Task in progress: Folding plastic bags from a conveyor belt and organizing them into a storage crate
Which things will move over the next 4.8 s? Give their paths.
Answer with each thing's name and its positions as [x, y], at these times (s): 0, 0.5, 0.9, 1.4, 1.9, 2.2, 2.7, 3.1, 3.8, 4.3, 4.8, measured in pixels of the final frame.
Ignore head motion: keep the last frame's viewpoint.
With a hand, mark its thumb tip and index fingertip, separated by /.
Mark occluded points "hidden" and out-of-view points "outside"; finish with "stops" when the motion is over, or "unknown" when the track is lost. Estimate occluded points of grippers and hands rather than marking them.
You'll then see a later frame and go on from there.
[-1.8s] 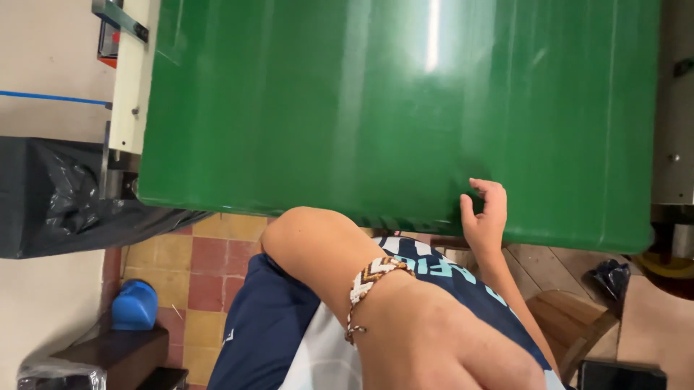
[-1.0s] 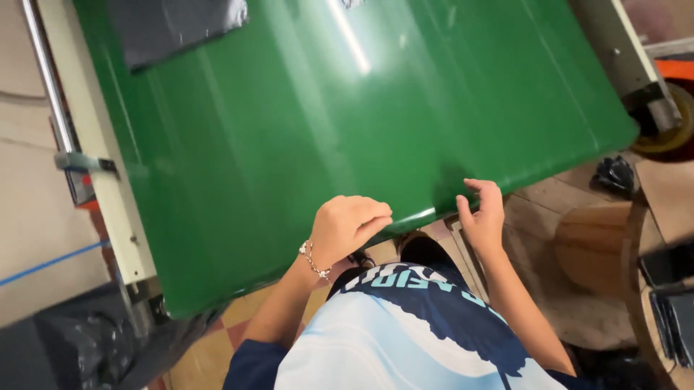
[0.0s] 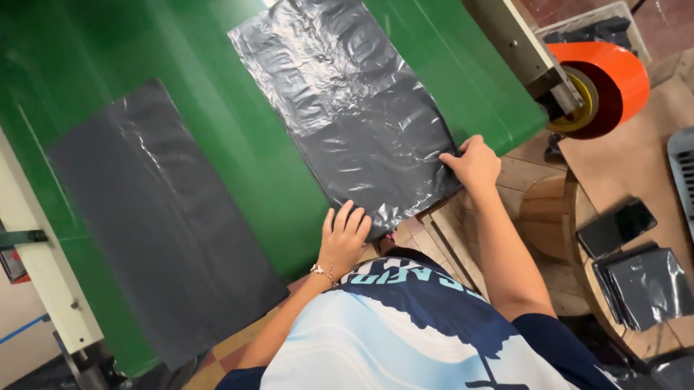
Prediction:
black plastic bag: [345, 114] [355, 131] [340, 103] [327, 86] [318, 78] [320, 82] [335, 108] [336, 110] [344, 116] [341, 122] [365, 125]
left hand: [369, 234]/[368, 220] [376, 249]/[378, 239] [275, 104]/[266, 97] [265, 90]/[250, 83] [359, 99]/[344, 82] [296, 91]/[314, 85] [283, 146]/[263, 135] [296, 156]/[292, 136] [326, 168]/[318, 175] [348, 162]/[314, 133] [361, 189]/[355, 189]
right hand: [441, 159]/[466, 151] [467, 179]/[465, 150] [407, 43]/[396, 64] [363, 54]/[375, 30] [352, 51]/[362, 35] [345, 37]/[349, 23] [407, 93]/[390, 85] [399, 88]/[392, 78] [422, 99]/[420, 107] [356, 124]/[352, 85] [360, 196]/[348, 172]

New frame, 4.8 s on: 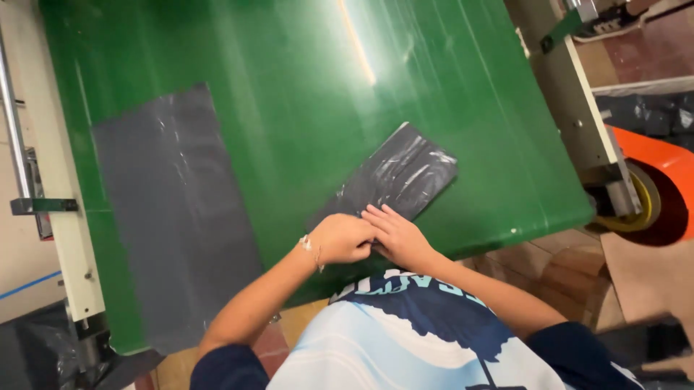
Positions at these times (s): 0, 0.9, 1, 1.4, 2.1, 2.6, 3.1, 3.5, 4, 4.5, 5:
black plastic bag: [390, 182] [413, 180] [407, 183] stops
black plastic bag: [179, 217] [179, 217] [179, 217] [191, 227] [158, 247] [199, 229] [231, 189] [233, 194] [229, 222] [221, 223] [265, 214]
left hand: [372, 242]/[366, 240] [372, 173]/[356, 174] [338, 210]/[320, 202] [183, 334]/[164, 346] [94, 370]/[77, 359] [82, 302]/[100, 282] [155, 190]/[131, 175] [172, 191]/[184, 183] [143, 244]/[136, 233] [175, 276]/[174, 278] [200, 208]/[230, 224]
right hand: [369, 247]/[362, 222] [443, 195]/[445, 189] [440, 217]/[447, 207] [301, 313]/[250, 314] [228, 324]/[227, 305] [257, 238]/[262, 237] [229, 136]/[234, 109] [227, 140]/[223, 130] [260, 230]/[248, 235] [249, 249]/[228, 239] [261, 263]/[249, 265]

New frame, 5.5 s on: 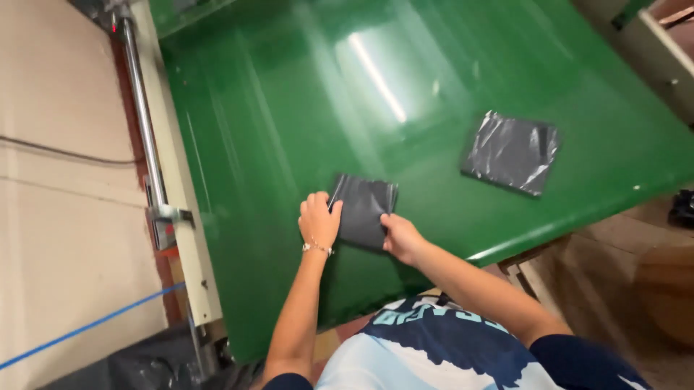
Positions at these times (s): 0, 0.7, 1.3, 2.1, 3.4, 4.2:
black plastic bag: [511, 153] [517, 150] [504, 157] [564, 257] outside outside
black plastic bag: [363, 210] [507, 154] [508, 156] [577, 258] outside outside
left hand: [340, 201]/[327, 198] [480, 139]/[466, 141] [492, 140]/[468, 134] [574, 241]/[598, 226] outside outside
right hand: [381, 215]/[376, 215] [530, 163]/[558, 136] [530, 163]/[553, 131] [583, 253]/[590, 229] outside outside

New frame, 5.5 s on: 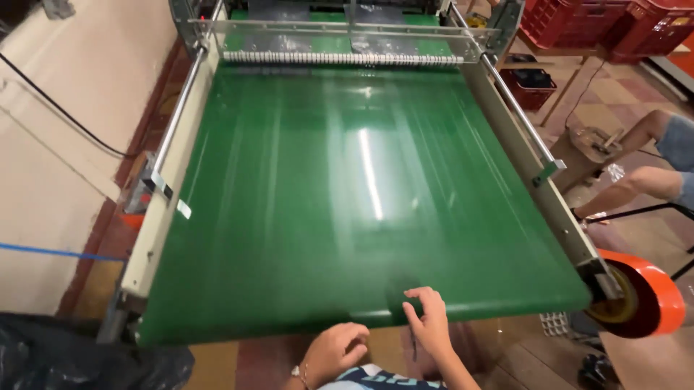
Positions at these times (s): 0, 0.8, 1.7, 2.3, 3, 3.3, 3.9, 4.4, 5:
black plastic bag: hidden [410, 123] [427, 193] [432, 192] [447, 184] [453, 181] [460, 203] [440, 199] [437, 206]
left hand: [364, 348]/[368, 338] [377, 301]/[381, 297] [419, 263]/[433, 245] [425, 297]/[420, 266] [449, 299]/[439, 274] [420, 283]/[423, 270] [405, 213]/[404, 207] [394, 186]/[384, 174] [413, 223]/[398, 199]
right hand: [408, 305]/[407, 298] [445, 313]/[448, 306] [481, 270]/[511, 269] [493, 266]/[507, 258] [498, 250]/[493, 231] [509, 246]/[500, 237] [506, 236]/[501, 230] [470, 191]/[473, 186] [458, 201]/[463, 178]

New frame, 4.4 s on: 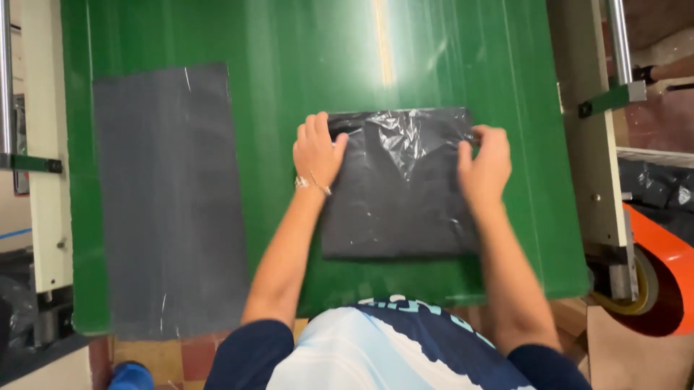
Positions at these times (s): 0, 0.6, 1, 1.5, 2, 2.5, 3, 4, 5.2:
black plastic bag: [399, 184] [397, 187] [396, 196] [396, 227] [388, 239] [400, 244] [432, 238] stops
black plastic bag: [171, 204] [171, 204] [171, 204] [171, 204] [171, 204] [171, 204] [171, 204] [166, 214] [204, 143]
left hand: [347, 139]/[331, 123] [371, 196]/[350, 165] [360, 171]/[389, 174] [321, 195]/[328, 190] [380, 244]/[363, 204] [365, 281]/[355, 277] [406, 224]/[390, 221] [146, 331]/[140, 314] [123, 114]/[145, 120]
right hand: [459, 148]/[465, 140] [445, 150]/[457, 115] [438, 144]/[441, 135] [453, 252]/[448, 249] [395, 226]/[411, 192] [373, 287]/[367, 264] [445, 256]/[439, 250] [219, 329]/[221, 310] [209, 94]/[210, 79]

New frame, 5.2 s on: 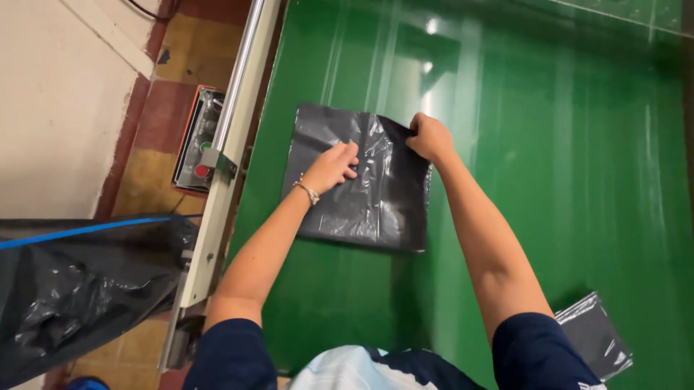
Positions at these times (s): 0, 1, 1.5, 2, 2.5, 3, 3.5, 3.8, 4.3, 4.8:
black plastic bag: [591, 336] [591, 336] [591, 336] [591, 336] [591, 336] [604, 378] [554, 319] [558, 324] outside outside
black plastic bag: [360, 179] [378, 242] [400, 264] [414, 265] outside [665, 376] outside outside outside outside
left hand: [352, 142]/[352, 150] [313, 249]/[308, 254] [358, 223]/[357, 232] [393, 240]/[382, 234] [578, 335]/[560, 323] [592, 318]/[581, 311] [601, 307]/[583, 305] [614, 332]/[589, 305] outside outside
right hand: [409, 143]/[414, 130] [366, 276]/[352, 250] [399, 270]/[392, 266] [398, 254]/[391, 250] [601, 388]/[620, 380] outside [613, 363]/[623, 351] [607, 361]/[619, 359] outside outside

